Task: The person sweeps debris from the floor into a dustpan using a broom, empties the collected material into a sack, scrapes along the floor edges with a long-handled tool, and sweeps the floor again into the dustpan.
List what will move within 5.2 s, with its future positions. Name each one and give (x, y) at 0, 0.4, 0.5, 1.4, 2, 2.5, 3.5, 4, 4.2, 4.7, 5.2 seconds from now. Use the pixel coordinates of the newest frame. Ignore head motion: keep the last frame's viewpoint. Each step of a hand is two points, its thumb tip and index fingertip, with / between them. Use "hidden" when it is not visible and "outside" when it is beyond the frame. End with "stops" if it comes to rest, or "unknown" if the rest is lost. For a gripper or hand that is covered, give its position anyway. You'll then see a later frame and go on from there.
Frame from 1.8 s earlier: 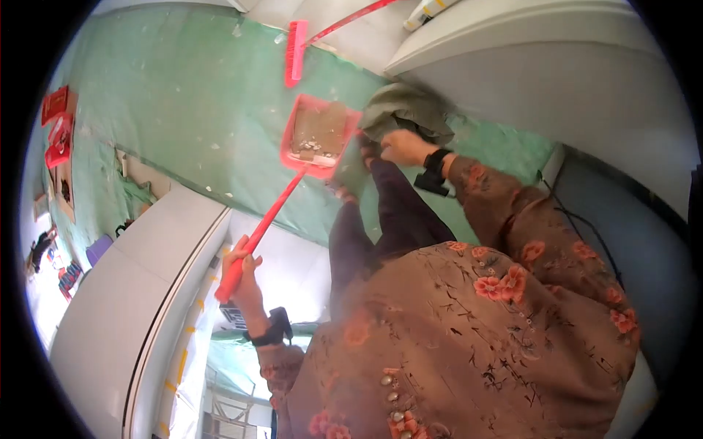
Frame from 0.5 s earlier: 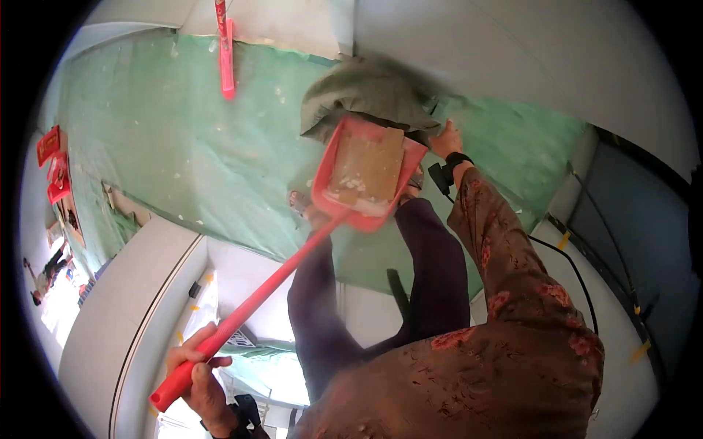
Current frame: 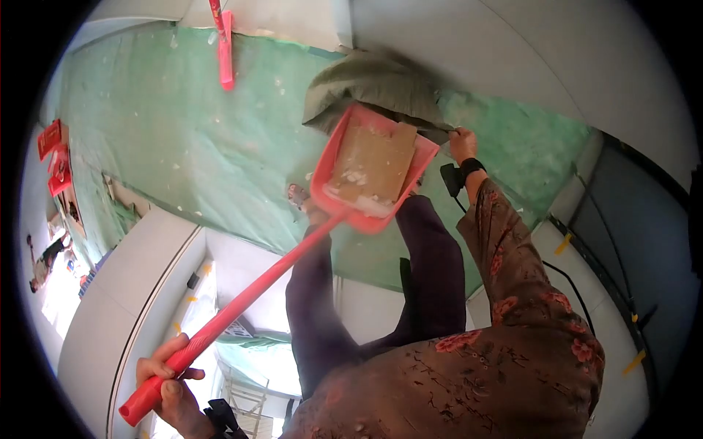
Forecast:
red long-handled dustpan: (368, 178) (381, 186) (377, 187) (385, 188) (378, 209) (383, 230) (359, 219) (320, 280) (284, 251) (262, 177) (271, 146)
olive green woven sack: (371, 90) (370, 92) (370, 92) (372, 106) (379, 108) (385, 108) (383, 116) (387, 123) (381, 119) (376, 125) (368, 112)
brown cardboard scrap: (375, 161) (380, 165) (377, 166) (390, 140) (370, 146) (379, 144) (379, 144) (379, 144) (379, 144) (379, 144) hidden
left hand: (166, 375)/(166, 363) (149, 380)/(148, 369) (153, 375)/(152, 363) (120, 15)/(140, 18) (52, 199)/(83, 171) (105, 325)/(109, 301) (127, 358)/(118, 333) (116, 367)/(114, 352) (136, 322)/(135, 318) (190, 260)/(189, 257) (211, 253)/(209, 249)
right hand: (451, 129)/(451, 130) (446, 126)/(448, 127) (447, 128)/(449, 130) (442, 138)/(444, 140) (461, 122)/(461, 126) (465, 112)/(462, 113) (408, 159)/(406, 162) (438, 169)/(433, 171) (439, 172)/(432, 173) (440, 158)/(447, 165) (377, 122)/(369, 133)

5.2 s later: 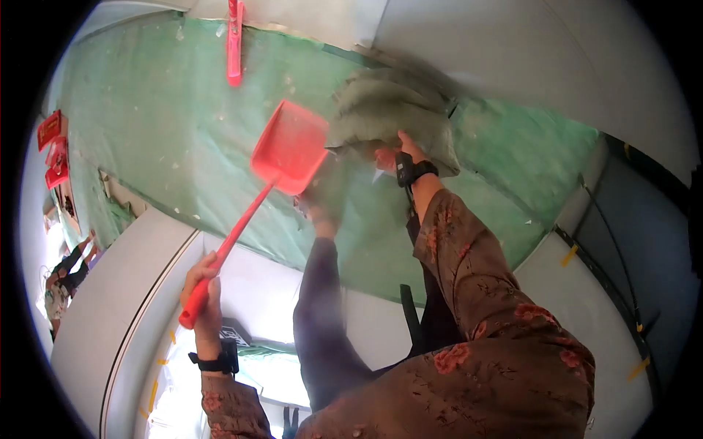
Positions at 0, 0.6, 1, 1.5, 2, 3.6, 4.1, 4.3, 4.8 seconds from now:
red long-handled dustpan: (289, 151) (284, 141) (284, 141) (284, 141) (284, 141) (361, 275) (352, 254) (375, 266) (484, 290)
olive green woven sack: (390, 119) (390, 109) (383, 113) (378, 108) (377, 103) (381, 112) stops
left hand: (216, 275)/(214, 270) (248, 278)/(245, 273) (365, 167)/(351, 161) (324, 145)/(328, 144) (314, 123)/(308, 130) (212, 312)/(217, 310) (266, 301)/(251, 291) (273, 319)/(257, 309) (360, 387)/(325, 378)
right hand: (399, 130)/(389, 142) (427, 53)/(425, 60) (401, 60)/(402, 71) (403, 58)/(414, 67) (400, 64)/(405, 54) (555, 305)/(555, 305) (572, 337)/(569, 334) (600, 333)/(597, 331) (647, 305)/(649, 301)

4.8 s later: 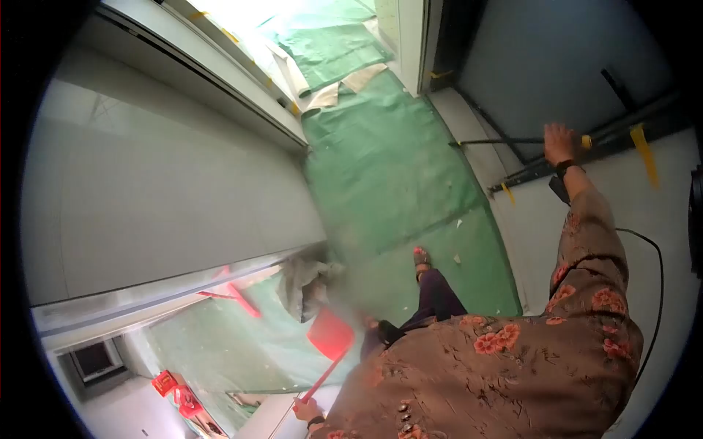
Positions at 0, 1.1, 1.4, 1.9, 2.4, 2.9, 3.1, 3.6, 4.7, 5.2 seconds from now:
red long-handled dustpan: (331, 335) (338, 335) (331, 347) (294, 404) (283, 417) (261, 425) (251, 427) (223, 419) (183, 399) (176, 394)
black and yellow long-handled scraper: (516, 140) (494, 128) (450, 160) (384, 268) (288, 305) (264, 326) (253, 337) (223, 344) (189, 332) (185, 326)
left hand: (312, 398)/(297, 396) (317, 395)/(312, 400) (325, 400)/(325, 405) (313, 425)/(316, 424) (318, 438)/(321, 437) outside outside/(290, 438) (258, 433)/(260, 433) (213, 418)/(215, 418) (205, 414)/(208, 414)
right hand: (550, 138)/(550, 128) (535, 111)/(537, 113) (527, 160)/(525, 155) (415, 260)/(415, 249) (270, 311)/(271, 299) (250, 335)/(253, 327) (243, 356)/(246, 354) (217, 365)/(218, 362) (177, 350)/(178, 348) (171, 339)/(172, 337)

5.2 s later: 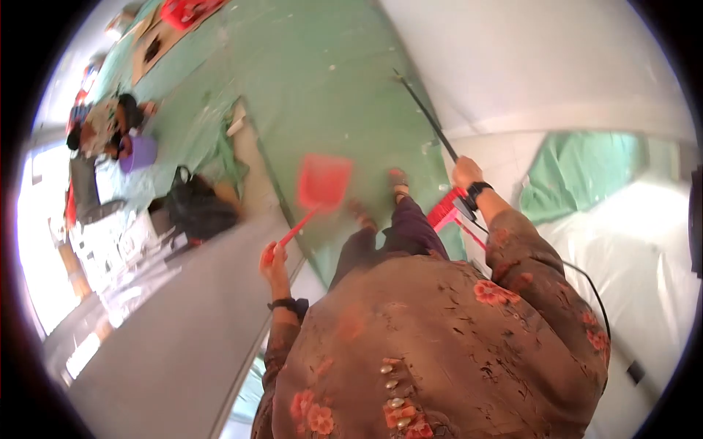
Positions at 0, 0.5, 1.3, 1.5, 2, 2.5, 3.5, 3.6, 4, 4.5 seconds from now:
red long-handled dustpan: (324, 184) (322, 201) (333, 205) (336, 207) (328, 212) (314, 232) (301, 234) (300, 233) (297, 235) (295, 238)
black and yellow long-handled scraper: (431, 121) (429, 124) (441, 114) (438, 115) (434, 123) (340, 154) (222, 189) (221, 184) (224, 193) (220, 205)
left hand: (278, 243)/(275, 240) (286, 253)/(285, 251) (305, 262)/(304, 261) (309, 262)/(308, 261) (304, 276)/(301, 274) (310, 285)/(308, 285) (327, 297)/(328, 298) stops
right hand: (458, 164)/(460, 165) (495, 157)/(495, 154) (500, 90)/(501, 91) (500, 92)/(500, 92) (501, 108)/(503, 100) (415, 141)/(425, 134) (239, 170)/(247, 167) (234, 165)/(242, 162) (241, 167)/(250, 164) (231, 190)/(240, 188)

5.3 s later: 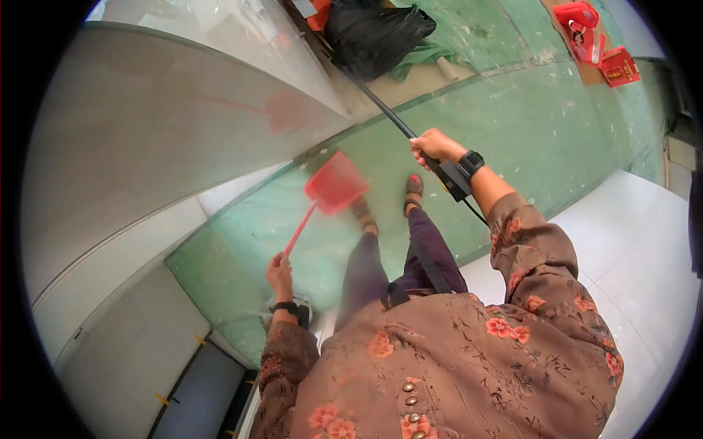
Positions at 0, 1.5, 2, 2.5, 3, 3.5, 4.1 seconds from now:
black and yellow long-handled scraper: (380, 104) (359, 82) (368, 99) (348, 100) (363, 95) (342, 82) (369, 92)
left hand: (283, 253)/(283, 252) (314, 281)/(312, 278) (315, 281)/(313, 277) (306, 287)/(305, 283) (306, 281)/(306, 276) (310, 294)/(312, 291) (317, 293)/(315, 290)
right hand: (409, 138)/(414, 149) (380, 109)/(387, 111) (384, 128)/(384, 126) (359, 131)/(363, 132) (389, 132)/(388, 127) (355, 116)/(354, 115) (394, 121)/(394, 119)

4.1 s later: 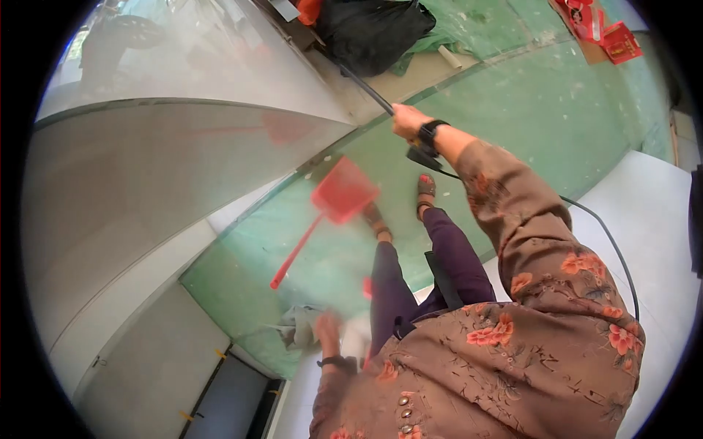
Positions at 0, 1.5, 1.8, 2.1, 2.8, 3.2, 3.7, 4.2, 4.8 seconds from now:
black and yellow long-handled scraper: (367, 89) (444, 143) (436, 132) (458, 141) (438, 146) (450, 130) (470, 105) (457, 116) (441, 130)
left hand: (332, 309)/(329, 305) (334, 293)/(332, 288) (341, 295)/(340, 291) (349, 298)/(347, 293) (322, 294)/(326, 296) (341, 298)/(341, 294) (369, 277)/(367, 274) (386, 287)/(383, 284) (295, 274)/(278, 278)
right hand: (398, 118)/(398, 117) (500, 192)/(492, 178) (497, 181)/(485, 162) (526, 190)/(513, 171) (504, 197)/(494, 184) (505, 184)/(497, 166) (528, 162)/(518, 143) (536, 159)/(521, 139) (523, 157)/(509, 137)

